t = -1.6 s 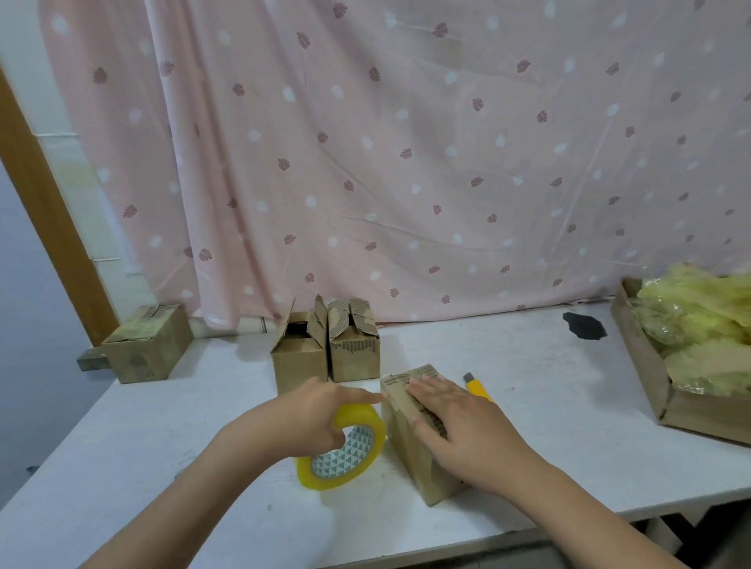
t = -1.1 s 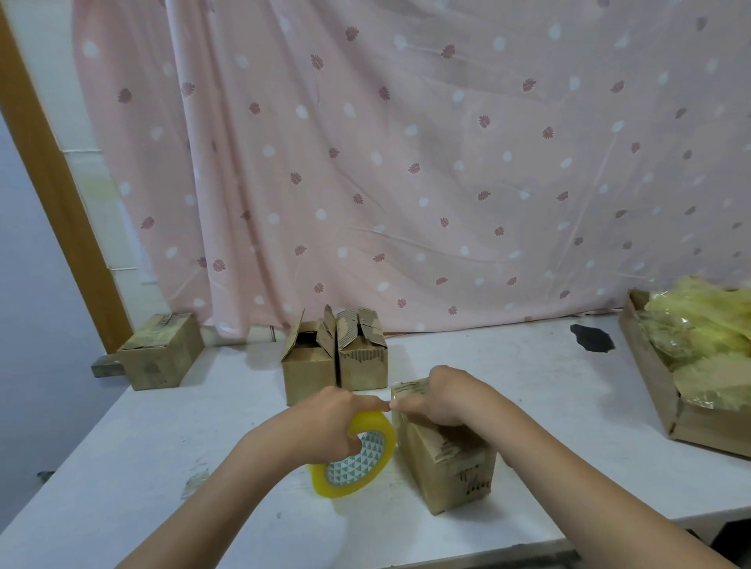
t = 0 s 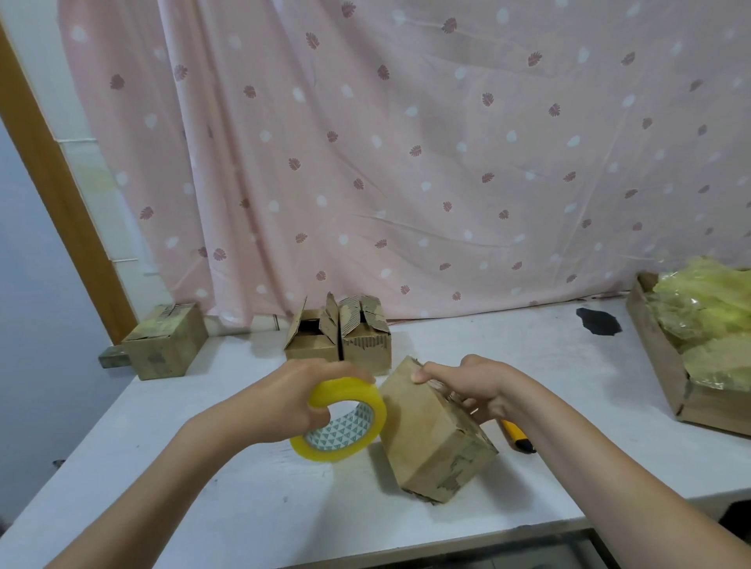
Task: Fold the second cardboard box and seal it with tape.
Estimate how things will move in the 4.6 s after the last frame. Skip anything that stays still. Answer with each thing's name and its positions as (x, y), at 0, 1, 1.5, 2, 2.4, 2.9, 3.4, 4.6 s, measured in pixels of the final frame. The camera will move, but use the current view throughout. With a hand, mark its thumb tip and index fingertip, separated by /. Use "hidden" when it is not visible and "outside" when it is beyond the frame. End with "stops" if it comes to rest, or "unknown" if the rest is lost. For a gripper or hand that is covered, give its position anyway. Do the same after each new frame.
yellow tape roll: (338, 420) (358, 425) (376, 430) (373, 430) (344, 445) (347, 445) (345, 439) (336, 438)
small closed cardboard box: (435, 432) (449, 432) (454, 430) (449, 431) (442, 430) (450, 438) (446, 435) (436, 434)
left hand: (322, 407)/(378, 372) (363, 396)/(418, 383) (377, 405)/(428, 380) (364, 412)/(410, 379) (354, 412)/(412, 386) (355, 417)/(408, 388) (358, 419)/(405, 375) (334, 423)/(392, 390)
right hand: (412, 377)/(437, 388) (445, 374)/(466, 396) (409, 416)/(416, 372) (411, 413)/(421, 369) (425, 397)/(416, 373) (395, 397)/(435, 379) (394, 394)/(430, 375) (423, 387)/(438, 405)

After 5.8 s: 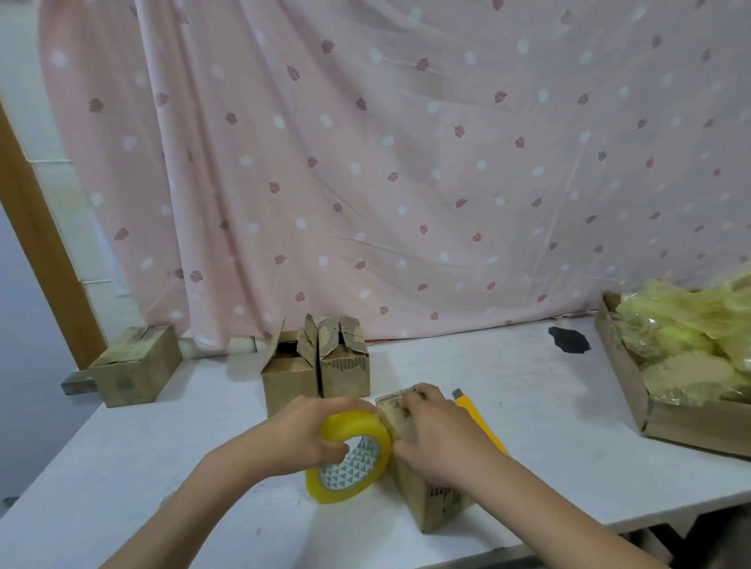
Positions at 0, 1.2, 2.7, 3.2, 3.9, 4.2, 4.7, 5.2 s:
yellow tape roll: (349, 458) (326, 457) (324, 440) (308, 460) (329, 452) (330, 452) (331, 458) (321, 474)
small closed cardboard box: (425, 461) (415, 456) (411, 454) (411, 456) (427, 451) (429, 453) (424, 467) (422, 465)
left hand: (346, 443)/(379, 406) (339, 441)/(359, 406) (322, 433)/(348, 398) (307, 443)/(359, 414) (339, 428)/(382, 411) (342, 428)/(386, 404) (322, 443)/(369, 409) (332, 451)/(374, 423)
right hand: (393, 439)/(401, 397) (397, 420)/(399, 385) (387, 405)/(418, 407) (396, 410)/(414, 425) (428, 395)/(434, 401) (389, 406)/(431, 400) (401, 423)/(424, 432) (398, 406)/(430, 396)

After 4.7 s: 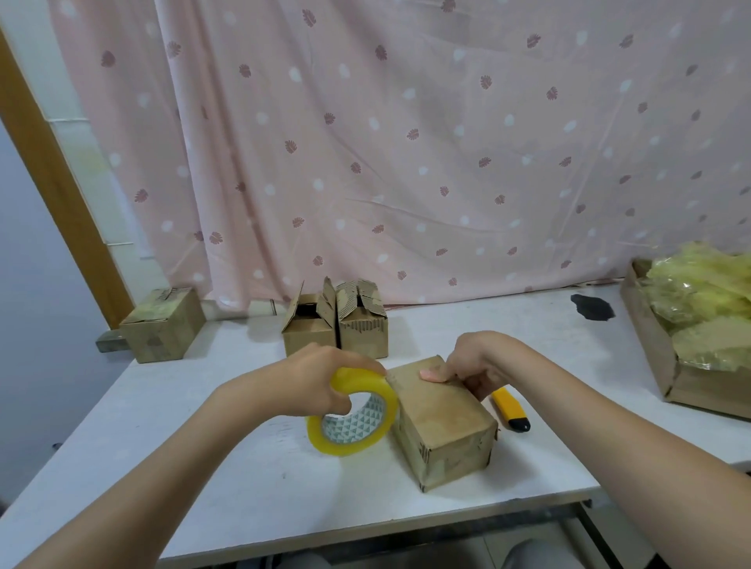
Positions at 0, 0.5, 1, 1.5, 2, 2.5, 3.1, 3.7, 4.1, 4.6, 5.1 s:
yellow tape roll: (352, 412) (342, 427) (344, 425) (325, 407) (327, 415) (351, 410) (355, 410) (354, 416) (328, 420) (330, 416) (327, 408)
left hand: (343, 398)/(388, 367) (352, 406)/(393, 381) (352, 411)/(389, 377) (335, 397)/(371, 359) (328, 402)/(376, 368) (353, 398)/(402, 367) (356, 400)/(397, 354) (354, 404)/(387, 367) (340, 407)/(389, 372) (340, 405)/(386, 362) (337, 394)/(372, 364)
right hand: (420, 382)/(443, 391) (417, 366)/(448, 358) (386, 391)/(420, 378) (398, 365)/(437, 364) (416, 364)/(442, 385) (436, 369)/(453, 373) (391, 377)/(426, 369) (394, 370)/(421, 362) (392, 378)/(427, 365) (387, 375)/(423, 367) (396, 369)/(427, 370)

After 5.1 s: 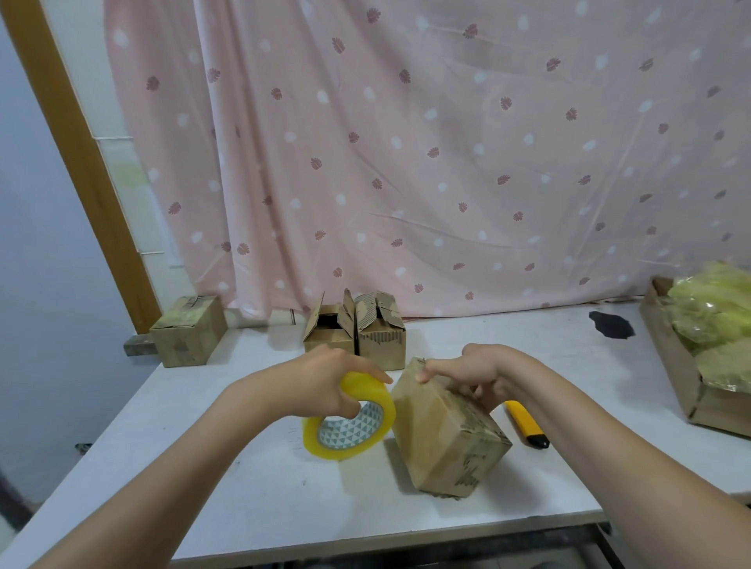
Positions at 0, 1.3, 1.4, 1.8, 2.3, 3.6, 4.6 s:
yellow tape roll: (349, 417) (367, 426) (372, 426) (382, 429) (353, 436) (354, 437) (350, 418)
small closed cardboard box: (448, 429) (464, 433) (466, 436) (468, 439) (466, 439) (460, 442) (456, 431)
left hand: (359, 403)/(393, 375) (372, 410)/(425, 384) (378, 411)/(427, 383) (374, 419)/(417, 388) (366, 419)/(418, 394) (380, 421)/(409, 386) (345, 410)/(398, 379)
right hand: (416, 381)/(446, 383) (440, 380)/(461, 380) (423, 384)/(461, 377) (437, 397)/(464, 395) (438, 400)/(463, 399) (409, 398)/(446, 383) (429, 378)/(458, 380)

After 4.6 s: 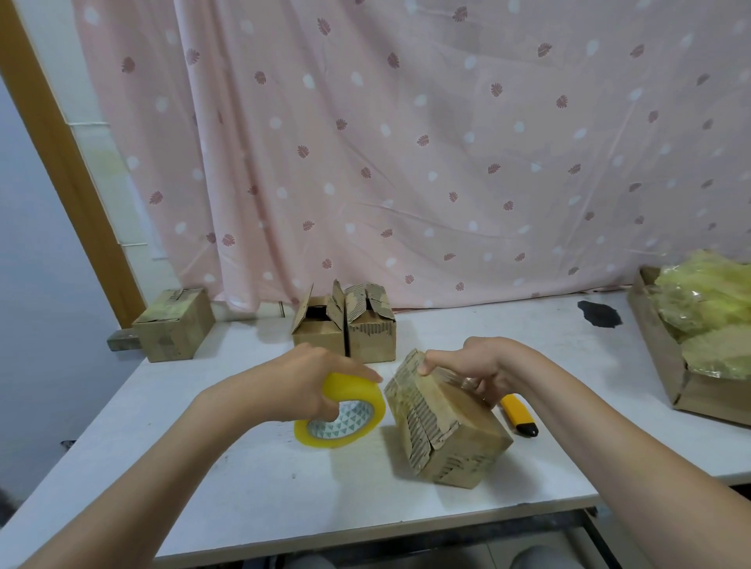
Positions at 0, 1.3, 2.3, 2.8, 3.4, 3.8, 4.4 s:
yellow tape roll: (339, 411) (376, 409) (359, 424) (362, 417) (331, 430) (345, 420) (362, 405)
left hand: (334, 403)/(387, 370) (377, 404)/(417, 367) (367, 414)/(410, 377) (363, 411)/(389, 377) (336, 414)/(396, 374) (350, 404)/(413, 379) (364, 398)/(406, 358)
right hand: (418, 369)/(448, 371) (431, 390)/(458, 389) (403, 389)/(438, 365) (407, 385)/(438, 365) (421, 378)/(439, 385) (428, 374)/(456, 373) (424, 385)/(457, 372)

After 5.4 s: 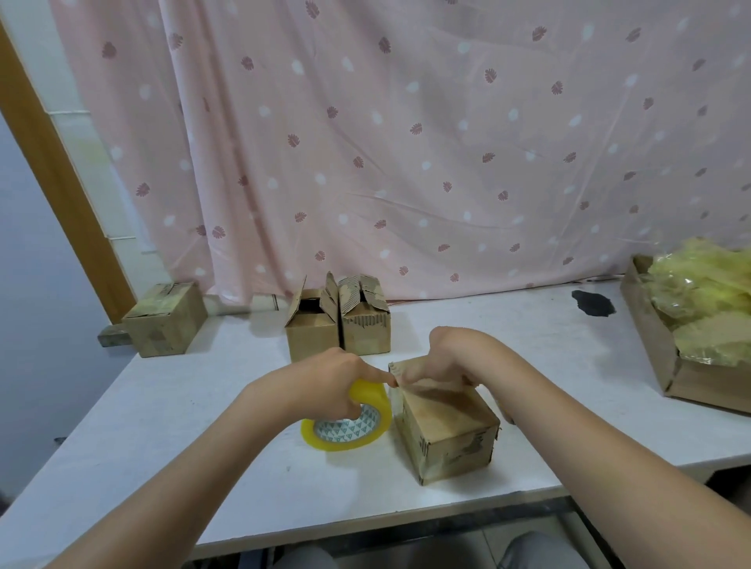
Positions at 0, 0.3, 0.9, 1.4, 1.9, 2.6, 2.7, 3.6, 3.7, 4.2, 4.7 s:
yellow tape roll: (346, 415) (349, 412) (336, 406) (316, 415) (348, 419) (361, 413) (339, 412) (353, 405) (350, 398) (319, 414) (345, 419)
small closed cardboard box: (445, 421) (445, 420) (435, 413) (431, 413) (438, 412) (449, 417) (449, 417) (440, 409) (439, 408) (430, 412) (433, 420)
left hand: (359, 399)/(401, 373) (347, 405)/(393, 363) (330, 396)/(382, 365) (322, 393)/(385, 359) (350, 396)/(411, 366) (360, 405)/(397, 376) (347, 406)/(394, 377) (344, 402)/(387, 355) (342, 401)/(381, 360) (319, 400)/(390, 367) (342, 398)/(414, 372)
right hand: (398, 375)/(437, 358) (391, 382)/(431, 364) (406, 366)/(437, 370) (416, 366)/(441, 379) (442, 366)/(459, 366) (421, 383)/(450, 381) (419, 383)/(450, 381) (400, 370)/(435, 354) (402, 369)/(434, 358) (419, 377)/(433, 385) (446, 376)/(471, 376)

